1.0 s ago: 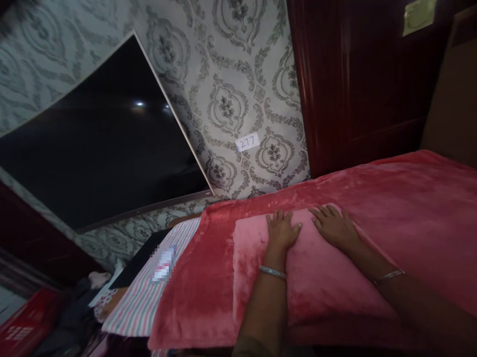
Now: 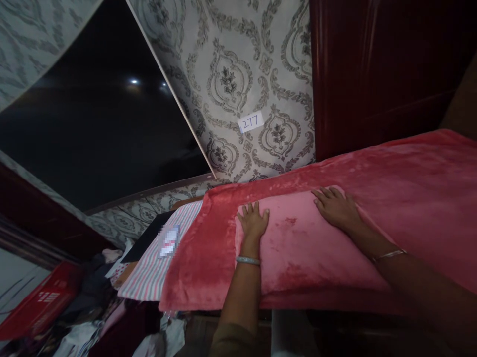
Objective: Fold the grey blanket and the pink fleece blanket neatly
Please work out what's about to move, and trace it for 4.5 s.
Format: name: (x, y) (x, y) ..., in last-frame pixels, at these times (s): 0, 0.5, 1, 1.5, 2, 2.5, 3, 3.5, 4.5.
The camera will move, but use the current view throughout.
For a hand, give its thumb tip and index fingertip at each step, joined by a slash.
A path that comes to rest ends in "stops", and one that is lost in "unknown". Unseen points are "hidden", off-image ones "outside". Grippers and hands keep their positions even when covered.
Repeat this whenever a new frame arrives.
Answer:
right hand: (317, 199)/(312, 192) (290, 231)/(281, 216) (300, 226)/(293, 227) (301, 226)/(294, 227) (297, 231)/(287, 220) (298, 213)/(291, 200) (329, 192)/(327, 183) (372, 226)/(362, 214) (340, 268)/(323, 247)

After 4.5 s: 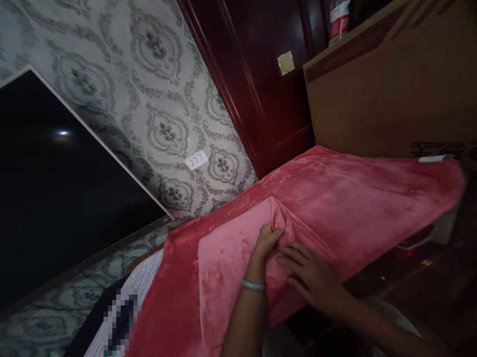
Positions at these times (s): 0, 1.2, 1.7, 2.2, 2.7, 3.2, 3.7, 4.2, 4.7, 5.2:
left hand: (287, 228)/(277, 235) (256, 229)/(259, 229) (259, 223)/(263, 225) (262, 238)/(259, 226) (261, 240)/(255, 225) (258, 219)/(267, 223) (260, 220)/(270, 220) (267, 227)/(267, 226) (239, 273)/(232, 254) (240, 272)/(233, 254)
right hand: (290, 275)/(274, 260) (294, 250)/(285, 239) (285, 223)/(281, 218) (292, 221)/(286, 219) (291, 223)/(285, 221) unknown

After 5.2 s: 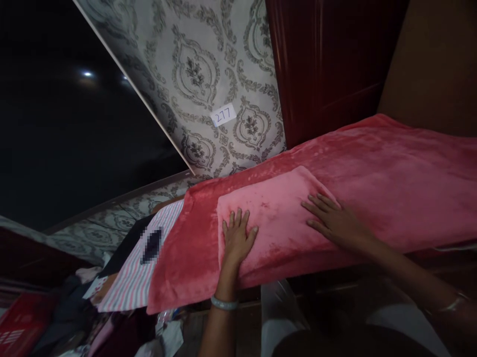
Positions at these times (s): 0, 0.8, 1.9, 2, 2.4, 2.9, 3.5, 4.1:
left hand: (254, 229)/(249, 213) (254, 229)/(249, 213) (237, 200)/(237, 194) (228, 187)/(235, 184) (228, 196)/(233, 193) (228, 196)/(232, 194) (228, 196)/(225, 186) (226, 196)/(228, 190)
right hand: (306, 221)/(299, 205) (266, 179)/(254, 181) (270, 181)/(257, 186) (271, 181)/(257, 186) (272, 181)/(258, 185) (281, 177)/(268, 177) (280, 182)/(284, 167) (294, 175)/(284, 178)

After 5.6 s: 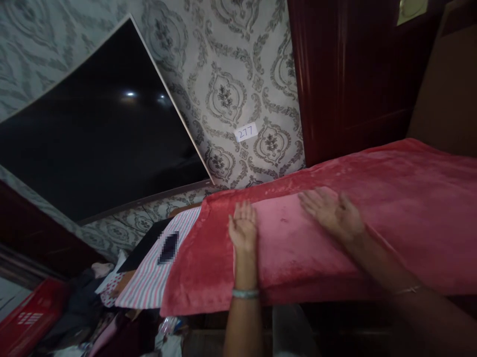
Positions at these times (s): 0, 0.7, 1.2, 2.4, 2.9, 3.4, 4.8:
left hand: (231, 217)/(238, 207) (237, 233)/(243, 226) (272, 245)/(276, 234) (294, 259)/(299, 242) (275, 261)/(284, 249) (237, 263)/(234, 246) (341, 296)/(337, 252)
right hand: (338, 193)/(320, 191) (347, 209)/(331, 197) (320, 225)/(303, 221) (350, 239)/(322, 224) (396, 235)/(354, 224) unknown

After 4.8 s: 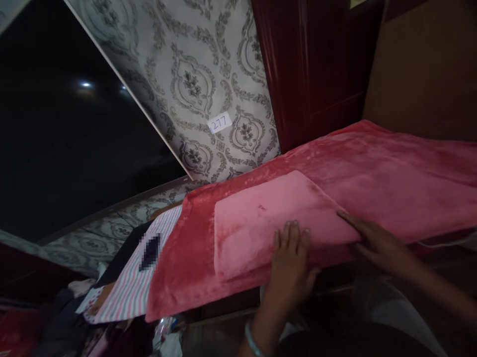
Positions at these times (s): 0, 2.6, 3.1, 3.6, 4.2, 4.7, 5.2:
folded pink fleece blanket: (271, 220) (275, 235) (275, 236) (266, 177) (268, 217) stops
left hand: (311, 268)/(306, 230) (204, 274)/(203, 263) (199, 252)/(195, 238) (171, 199)/(165, 188) (217, 244)/(212, 239) (202, 197)/(208, 191) (236, 205)/(239, 201)

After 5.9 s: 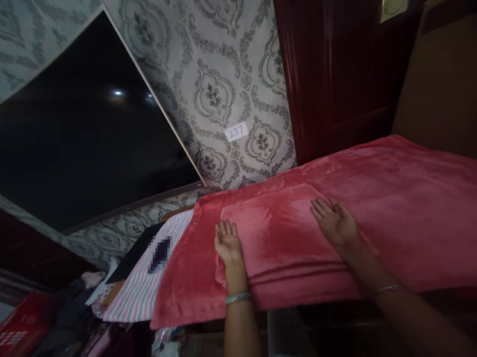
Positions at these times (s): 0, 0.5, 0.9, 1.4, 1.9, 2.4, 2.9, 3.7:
left hand: (218, 228)/(221, 224) (225, 197)/(228, 191) (235, 205)/(238, 203) (221, 212)/(222, 206) (207, 223)/(206, 215) (264, 236)/(265, 225) (232, 245)/(235, 238) (276, 241)/(279, 228)
right hand: (335, 203)/(331, 201) (322, 163)/(310, 161) (321, 184)/(310, 183) (324, 182)/(314, 181) (323, 182)/(316, 179) (304, 222)/(294, 216) (352, 219)/(338, 214) (342, 232)/(325, 216)

